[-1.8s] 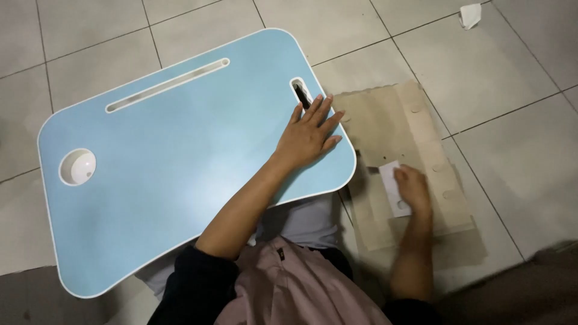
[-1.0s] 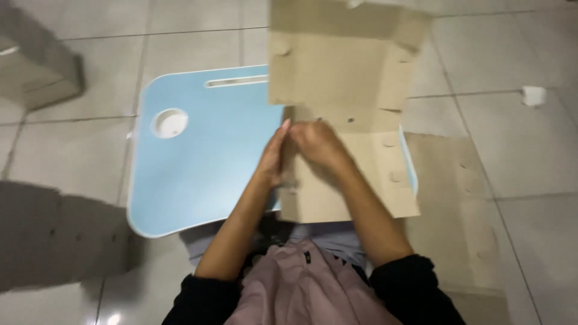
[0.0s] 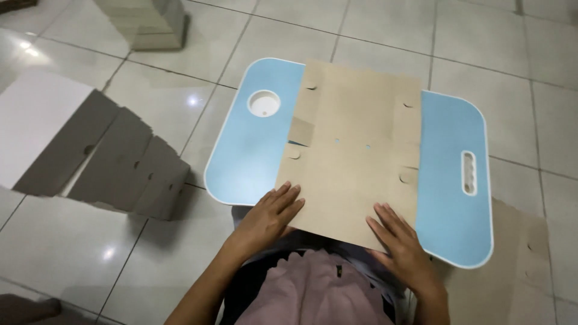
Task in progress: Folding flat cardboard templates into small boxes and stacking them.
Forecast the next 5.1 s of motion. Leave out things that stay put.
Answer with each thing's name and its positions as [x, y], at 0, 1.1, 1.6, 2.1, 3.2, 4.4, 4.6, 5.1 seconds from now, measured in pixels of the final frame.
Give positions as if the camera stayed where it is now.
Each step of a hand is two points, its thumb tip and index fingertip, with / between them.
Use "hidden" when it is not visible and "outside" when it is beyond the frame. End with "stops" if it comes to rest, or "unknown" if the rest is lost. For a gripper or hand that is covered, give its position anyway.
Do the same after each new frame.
brown and white cardboard box template: [352, 149] [348, 150] [347, 157] [359, 141] [356, 135] [363, 138] [366, 139] [360, 139]
left hand: [290, 231]/[301, 199] [327, 231]/[336, 200] [286, 215]/[296, 199] [307, 120]/[302, 89] [364, 166]/[370, 146] [342, 113]/[335, 95] [338, 120]/[336, 97] [341, 115]/[332, 96]
right hand: [368, 252]/[367, 216] [328, 235]/[341, 202] [396, 243]/[390, 221] [416, 143]/[433, 124] [368, 97]/[370, 89] [371, 110]/[371, 113] [332, 104]/[331, 96] [382, 118]/[393, 105]

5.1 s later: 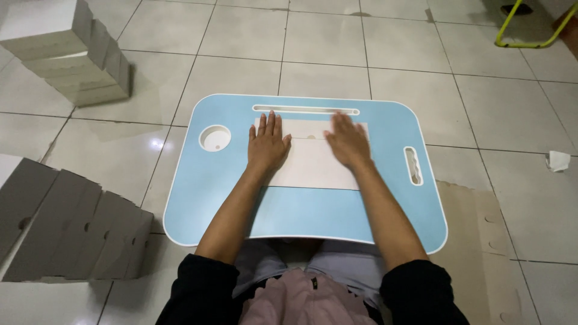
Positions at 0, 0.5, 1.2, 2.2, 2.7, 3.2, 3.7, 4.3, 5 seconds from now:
brown and white cardboard box template: [312, 153] [314, 153] [313, 153] [316, 154] [313, 154] [314, 151] [312, 150] [314, 138] [318, 167]
left hand: [288, 135]/[277, 119] [287, 134]/[278, 118] [325, 151]/[324, 130] [291, 136]/[270, 117] [287, 136]/[272, 118] [280, 134]/[282, 130] [298, 146]/[292, 136] [285, 155]/[279, 160] [288, 230]/[287, 215]
right hand: [326, 131]/[335, 117] [292, 139]/[292, 124] [340, 129]/[348, 116] [299, 135]/[305, 120] [351, 133]/[357, 122] [335, 138]/[346, 138] [333, 137]/[346, 134] [352, 165]/[364, 164] [318, 241]/[319, 218]

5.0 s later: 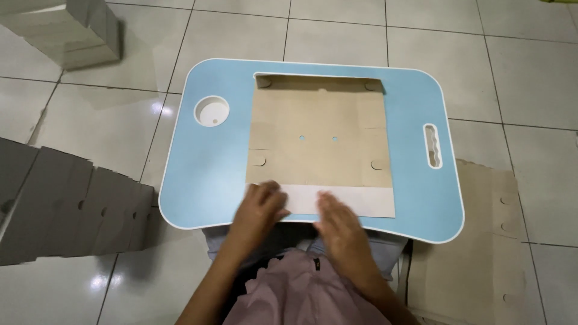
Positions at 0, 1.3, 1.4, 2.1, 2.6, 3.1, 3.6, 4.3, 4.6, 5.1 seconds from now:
left hand: [285, 212]/[284, 197] [239, 231]/[255, 225] [245, 224]/[255, 228] [258, 212]/[255, 199] [278, 233]/[291, 222] [284, 225]/[289, 214] [297, 235]/[305, 211] [306, 242]/[327, 215] [306, 242]/[327, 214] [250, 198]/[242, 174]
right hand: [316, 225]/[318, 201] [382, 230]/[383, 229] [383, 231]/[382, 229] [371, 235]/[360, 220] [391, 239]/[372, 222] [387, 237]/[368, 229] [340, 219]/[340, 218] [399, 175]/[406, 166] [373, 184]/[369, 160] [336, 191]/[337, 169]

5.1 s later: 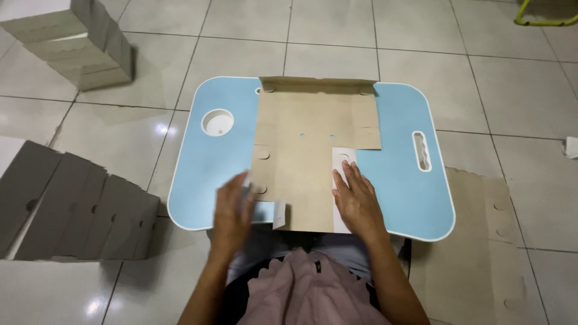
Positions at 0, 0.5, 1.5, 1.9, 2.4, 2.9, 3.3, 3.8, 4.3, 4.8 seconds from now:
brown and white cardboard box template: [316, 145] [317, 146] [317, 148] [317, 148] [318, 147] [318, 147] [317, 150] [315, 162] [313, 172] [309, 170]
left hand: [254, 195]/[248, 173] [275, 186]/[274, 158] [332, 200]/[334, 176] [287, 154]/[283, 133] [281, 146]/[274, 118] [330, 156]/[327, 134] [330, 160]/[328, 138] [274, 113]/[277, 103] [259, 111]/[261, 104] [252, 103]/[253, 91]
right hand: [334, 191]/[334, 171] [334, 191]/[334, 172] [349, 142]/[346, 123] [339, 137]/[335, 138] [340, 138]/[335, 139] [357, 121]/[353, 122] [365, 111]/[378, 91] [339, 116]/[337, 108] stops

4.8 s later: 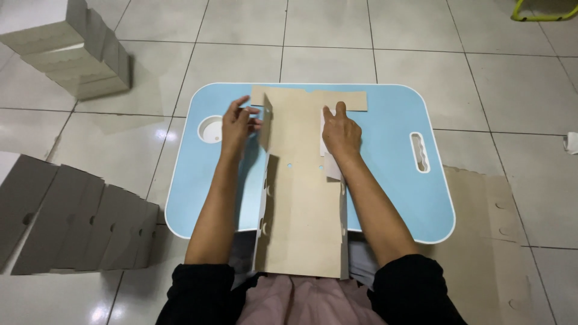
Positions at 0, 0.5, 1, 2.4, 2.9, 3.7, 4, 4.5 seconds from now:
brown and white cardboard box template: [305, 176] [302, 176] [303, 174] [305, 168] [307, 170] [302, 165] stops
left hand: [246, 110]/[247, 97] [277, 134]/[278, 129] [279, 133]/[264, 113] [294, 118]/[283, 101] [268, 102]/[267, 90] [287, 271]/[282, 226] [284, 251]/[281, 222] [275, 243]/[278, 219]
right hand: [334, 119]/[329, 110] [330, 119]/[346, 95] [329, 118]/[345, 86] [372, 115]/[375, 96] [334, 263]/[338, 232] [336, 250]/[338, 229] [337, 251]/[340, 225] [335, 244]/[335, 228]

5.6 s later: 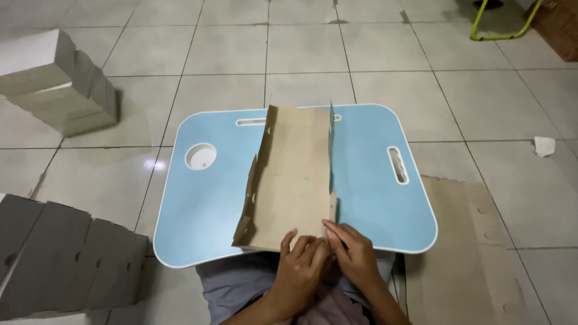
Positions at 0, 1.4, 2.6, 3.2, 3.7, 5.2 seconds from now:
brown and white cardboard box template: [292, 179] [291, 178] [312, 175] [318, 171] [322, 170] [305, 170]
left hand: [329, 255]/[327, 243] [324, 265]/[327, 241] [282, 221]/[272, 207] [288, 225]/[282, 210] [297, 225]/[291, 212] [278, 175]/[276, 163]
right hand: [329, 238]/[324, 220] [333, 240]/[340, 218] [295, 257]/[300, 237] [314, 241]/[314, 222] [323, 242]/[321, 225] [370, 191]/[369, 188]

